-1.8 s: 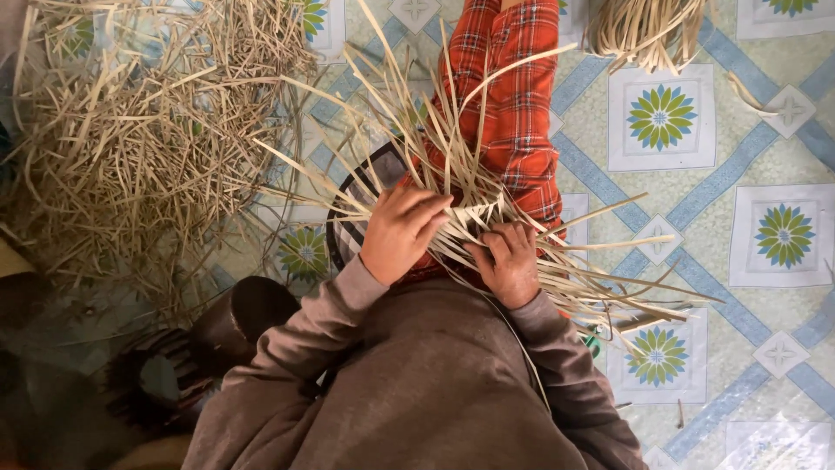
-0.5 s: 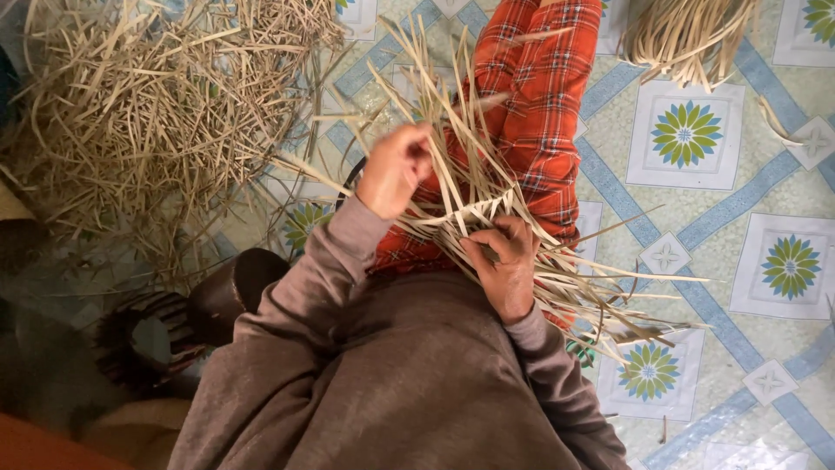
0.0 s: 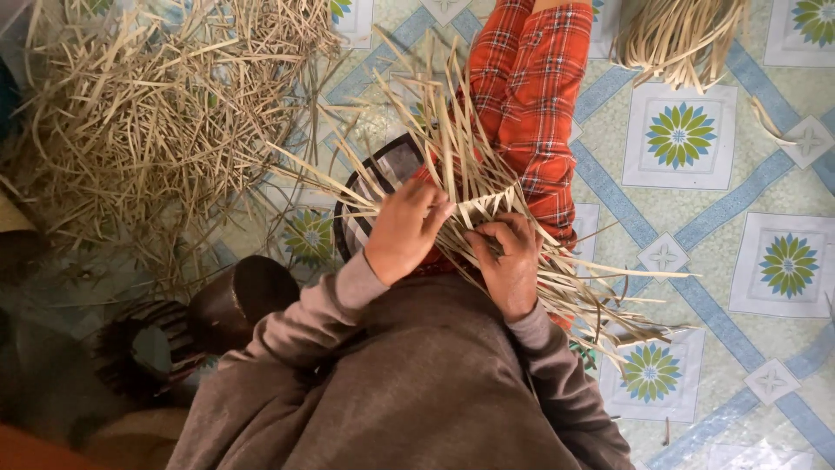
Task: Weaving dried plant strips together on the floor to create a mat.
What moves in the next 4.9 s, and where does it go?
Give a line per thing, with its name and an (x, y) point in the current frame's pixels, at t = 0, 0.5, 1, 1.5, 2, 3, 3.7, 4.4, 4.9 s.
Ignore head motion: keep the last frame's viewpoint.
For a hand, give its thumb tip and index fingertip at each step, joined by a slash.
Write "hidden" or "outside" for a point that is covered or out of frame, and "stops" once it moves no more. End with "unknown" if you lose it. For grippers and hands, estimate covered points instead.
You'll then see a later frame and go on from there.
partly woven straw piece with loose strips: (475, 215) (476, 214) (480, 211) (484, 212) (484, 194) (479, 149) (447, 163) (474, 165) (510, 139)
left hand: (449, 201)/(444, 201) (444, 188)/(450, 188) (464, 189)/(460, 196) (469, 198)/(453, 199) (467, 179)/(458, 176) (463, 77)/(454, 104) (407, 125)/(403, 147) (399, 103)/(386, 108) (468, 268)/(471, 255)
right hand: (465, 232)/(479, 235) (489, 216)/(500, 223) (465, 229)/(473, 234) (474, 267)/(518, 181) (471, 253)/(522, 190) (521, 191)/(523, 188) (494, 212)/(495, 165) (517, 216)/(527, 205) (510, 195)/(520, 205)

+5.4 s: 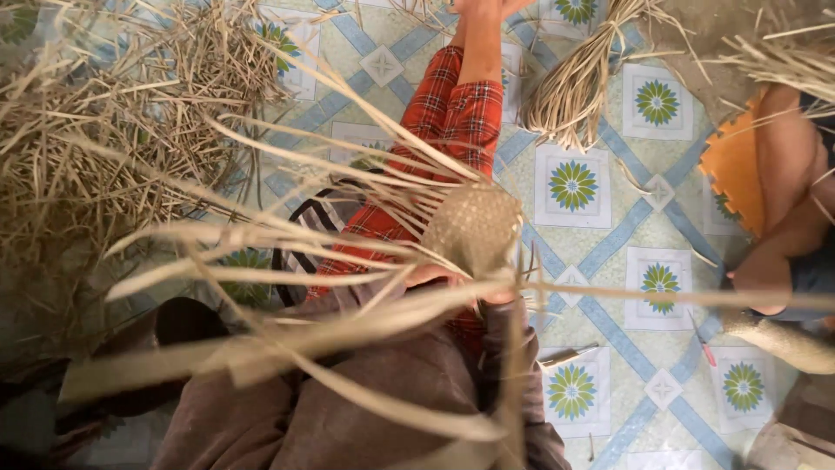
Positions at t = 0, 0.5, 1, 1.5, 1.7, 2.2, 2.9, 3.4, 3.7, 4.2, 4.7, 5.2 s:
partly woven straw piece with loose strips: (470, 228) (468, 230) (467, 236) (452, 240) (445, 241) (447, 248) (424, 238) (428, 230) (432, 232) (439, 236) (441, 242) (438, 249)
left hand: (473, 279)/(485, 258) (474, 287)/(488, 267) (479, 304)/(495, 286) (454, 305)/(445, 320) (470, 301)/(484, 284) (466, 256)/(475, 224) (426, 189)/(396, 164) (485, 276)/(474, 236) (444, 247)/(447, 201) (453, 250)/(460, 211) (418, 282)/(434, 272) (428, 206)/(442, 208)
right hand: (495, 244)/(503, 273) (477, 300)/(474, 286) (460, 282)/(452, 238) (441, 281)/(443, 249) (437, 280)/(436, 275) (425, 286)/(429, 287) (418, 280)/(437, 270) (425, 283)/(436, 282) (420, 279)/(437, 269) (419, 286)/(438, 284) (439, 277)/(442, 290) (439, 298)/(437, 292)

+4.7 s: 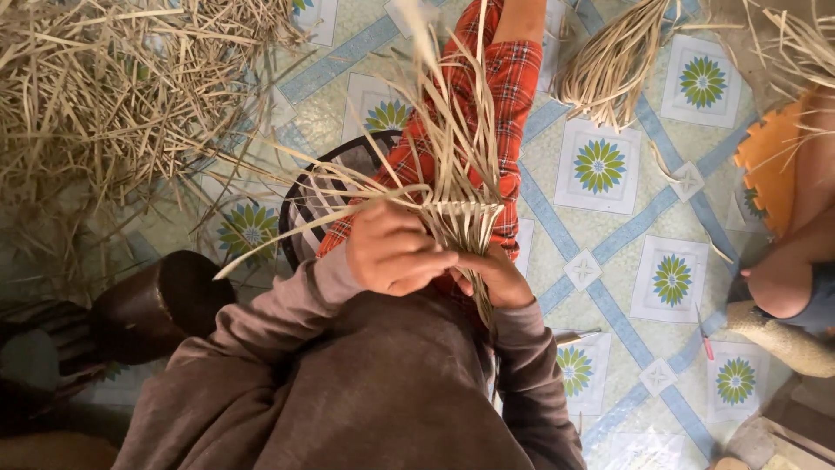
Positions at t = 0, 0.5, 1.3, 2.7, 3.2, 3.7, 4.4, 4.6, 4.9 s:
partly woven straw piece with loose strips: (461, 215) (457, 223) (456, 214) (463, 211) (462, 209) (469, 198) (457, 161) stops
left hand: (441, 263)/(460, 254) (454, 177)/(466, 180) (435, 212)/(426, 176) (462, 206)/(450, 155) (475, 214)/(460, 159) (467, 211)/(435, 148) (431, 236)/(431, 206) (445, 203)/(442, 191) (432, 160)/(446, 151)
right hand: (454, 253)/(455, 266) (452, 273)/(449, 266) (444, 255)/(449, 254) (443, 255)/(443, 256) (440, 250)/(445, 263) (460, 238)/(470, 235) (469, 191)/(479, 165) (458, 194)/(475, 164) (462, 195)/(475, 165)

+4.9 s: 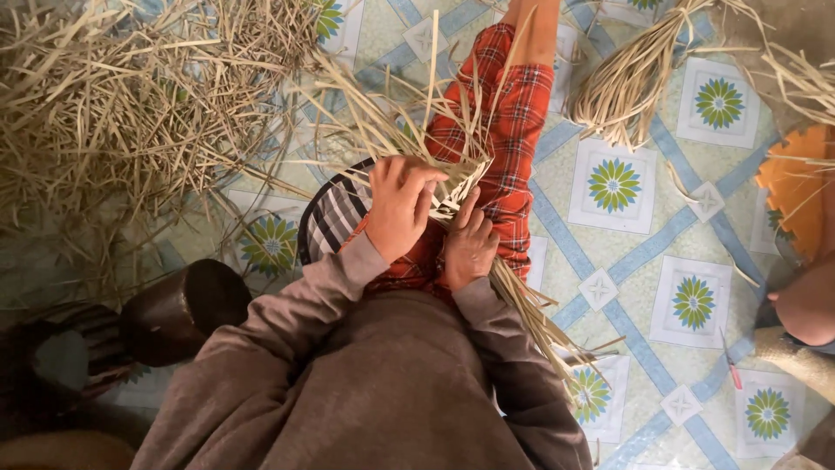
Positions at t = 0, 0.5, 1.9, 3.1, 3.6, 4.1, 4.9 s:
partly woven straw piece with loose strips: (457, 185) (453, 183) (451, 174) (442, 189) (442, 190) (456, 178) (458, 211)
left hand: (433, 182)/(445, 173) (447, 183)/(432, 180) (441, 173)/(441, 159) (458, 146)/(450, 144) (452, 140)/(445, 142) (450, 240)/(457, 237) (436, 224)/(429, 222)
right hand: (466, 217)/(478, 188) (472, 218)/(474, 185) (475, 223)/(463, 186) (472, 223)/(459, 188) (474, 220)/(479, 192) (464, 219)/(464, 221) (427, 259)/(434, 291)

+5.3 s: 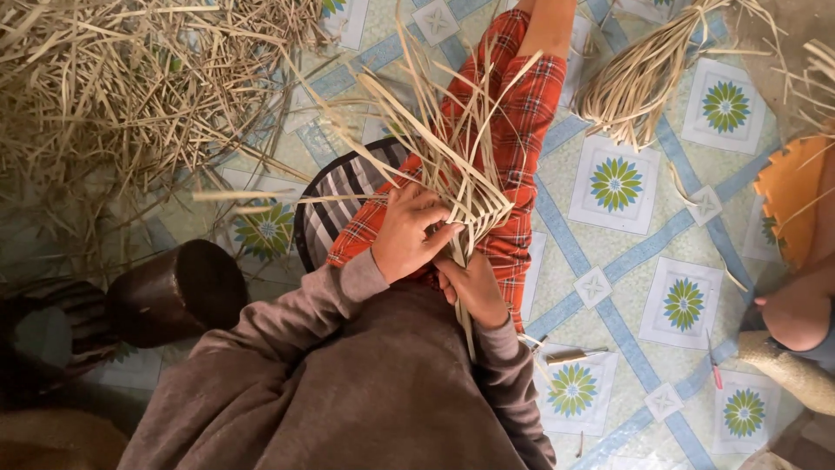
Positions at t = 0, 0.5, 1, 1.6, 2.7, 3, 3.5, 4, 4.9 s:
partly woven straw piece with loose strips: (475, 211) (464, 207) (458, 201) (457, 188) (460, 192) (463, 202) (471, 193) (506, 173) (509, 204)
left hand: (463, 226)/(444, 225) (460, 223)/(435, 214) (470, 217)/(442, 197) (461, 205)/(447, 180) (441, 173)/(441, 169) (460, 176)/(445, 184) (493, 150)/(456, 175) (485, 202)/(496, 190) (495, 222)/(504, 213)
right hand: (438, 258)/(444, 290) (437, 261)/(435, 285) (439, 263)/(442, 261) (458, 248)/(467, 233) (499, 252)/(515, 194) (456, 250)/(498, 194) (468, 240)/(512, 194) (479, 211)/(485, 232) (482, 228)/(455, 228)

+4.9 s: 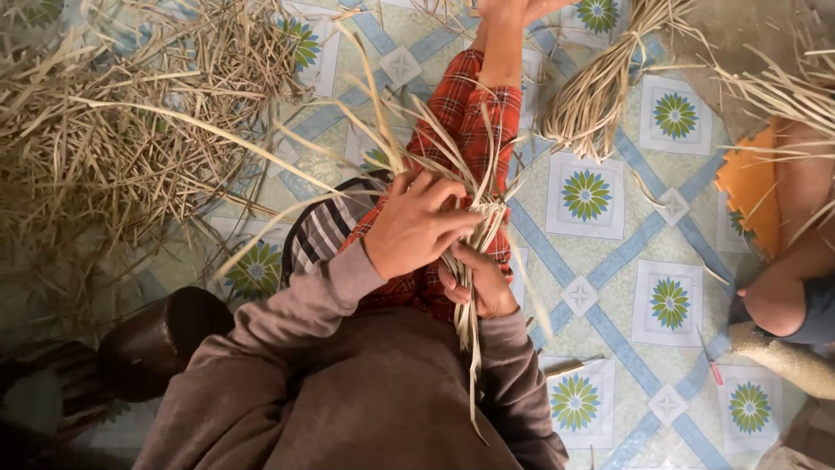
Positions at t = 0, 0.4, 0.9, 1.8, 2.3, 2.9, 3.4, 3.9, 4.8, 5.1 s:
partly woven straw piece with loose strips: (480, 215) (472, 223) (463, 222) (462, 220) (469, 223) (466, 220) (476, 205) (459, 210) (446, 220) (443, 220)
left hand: (468, 232)/(476, 222) (460, 216)/(460, 207) (391, 197)/(389, 183) (442, 214)/(425, 220) (456, 213)/(426, 198) (450, 198)/(361, 145) (430, 199)/(381, 150) (428, 212)/(418, 217) (437, 213)/(408, 194) (447, 211)/(403, 160)
right hand: (460, 242)/(435, 245) (464, 249)/(438, 271) (479, 240)/(450, 255) (476, 242)/(443, 255) (468, 243)/(437, 255) (447, 249)/(425, 257) (465, 236)/(470, 265) (446, 248)/(443, 253) (420, 250)/(433, 284) (427, 259)/(434, 285)

